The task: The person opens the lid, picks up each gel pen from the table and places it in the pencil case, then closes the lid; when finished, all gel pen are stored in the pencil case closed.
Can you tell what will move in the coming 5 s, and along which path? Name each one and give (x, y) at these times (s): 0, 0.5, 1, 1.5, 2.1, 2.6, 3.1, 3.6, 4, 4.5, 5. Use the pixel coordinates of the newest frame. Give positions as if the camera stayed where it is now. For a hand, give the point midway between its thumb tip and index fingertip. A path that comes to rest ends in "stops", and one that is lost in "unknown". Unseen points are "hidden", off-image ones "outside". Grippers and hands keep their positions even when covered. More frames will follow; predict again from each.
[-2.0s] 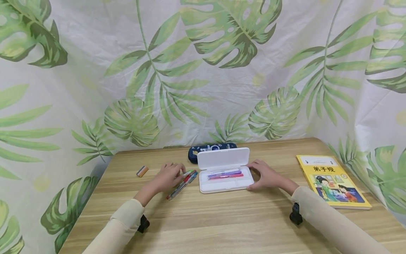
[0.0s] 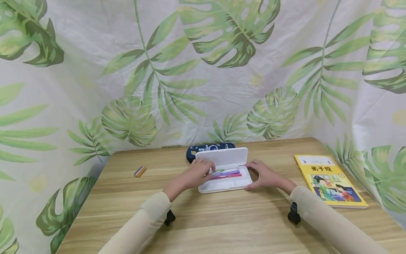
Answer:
green gel pen: (212, 173) (219, 171) (222, 169) (225, 169) (229, 168) (230, 170) (229, 172) (229, 172) (227, 173) stops
left hand: (206, 173) (212, 170) (215, 169) (219, 168) (224, 167) (224, 169) (224, 171) (224, 171) (220, 171) (204, 173) (183, 174)

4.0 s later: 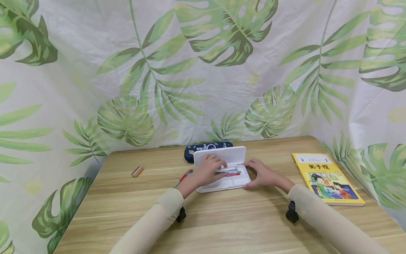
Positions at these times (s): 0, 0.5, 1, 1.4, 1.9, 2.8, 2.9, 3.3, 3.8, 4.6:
red gel pen: (180, 181) (180, 181) (180, 181) (180, 181) (177, 184) (176, 178) (176, 178) (175, 176) (174, 175) (199, 170)
left hand: (218, 170) (202, 172) (181, 173) (169, 179) (166, 184) (165, 182) (164, 182) (162, 179) (161, 177) (185, 172)

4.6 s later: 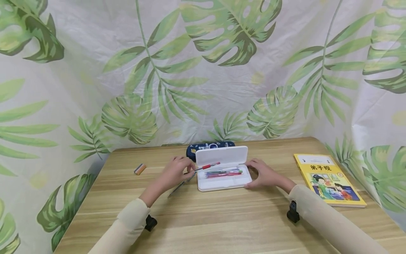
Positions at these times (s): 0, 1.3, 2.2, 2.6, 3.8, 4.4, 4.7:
red gel pen: (202, 169) (225, 166) stops
left hand: (187, 170) (210, 167) stops

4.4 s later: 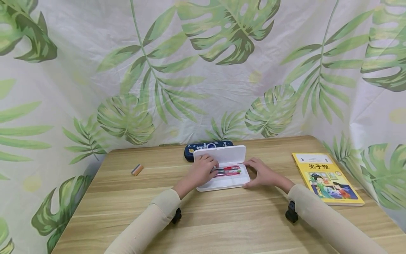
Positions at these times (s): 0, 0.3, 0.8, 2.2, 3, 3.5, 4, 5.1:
left hand: (210, 170) (210, 169) (202, 170) (166, 188) (166, 189) (168, 186) (161, 183) (163, 178)

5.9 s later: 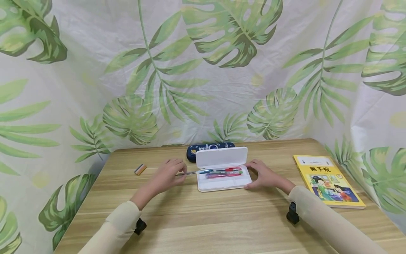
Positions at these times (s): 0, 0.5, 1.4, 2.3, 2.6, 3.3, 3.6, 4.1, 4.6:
blue gel pen: (195, 172) (207, 170) (221, 172) (225, 175) stops
left hand: (179, 173) (190, 170) (203, 171) (206, 173) (208, 174) (209, 175) (209, 174) (210, 175) (210, 169)

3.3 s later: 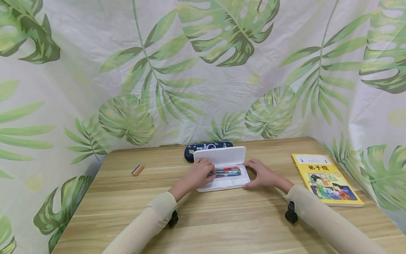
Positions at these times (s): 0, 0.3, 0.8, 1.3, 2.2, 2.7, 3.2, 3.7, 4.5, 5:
left hand: (207, 175) (207, 174) (208, 175) (208, 169) (190, 148) (191, 154) (191, 156) (193, 154) (206, 158) (212, 164)

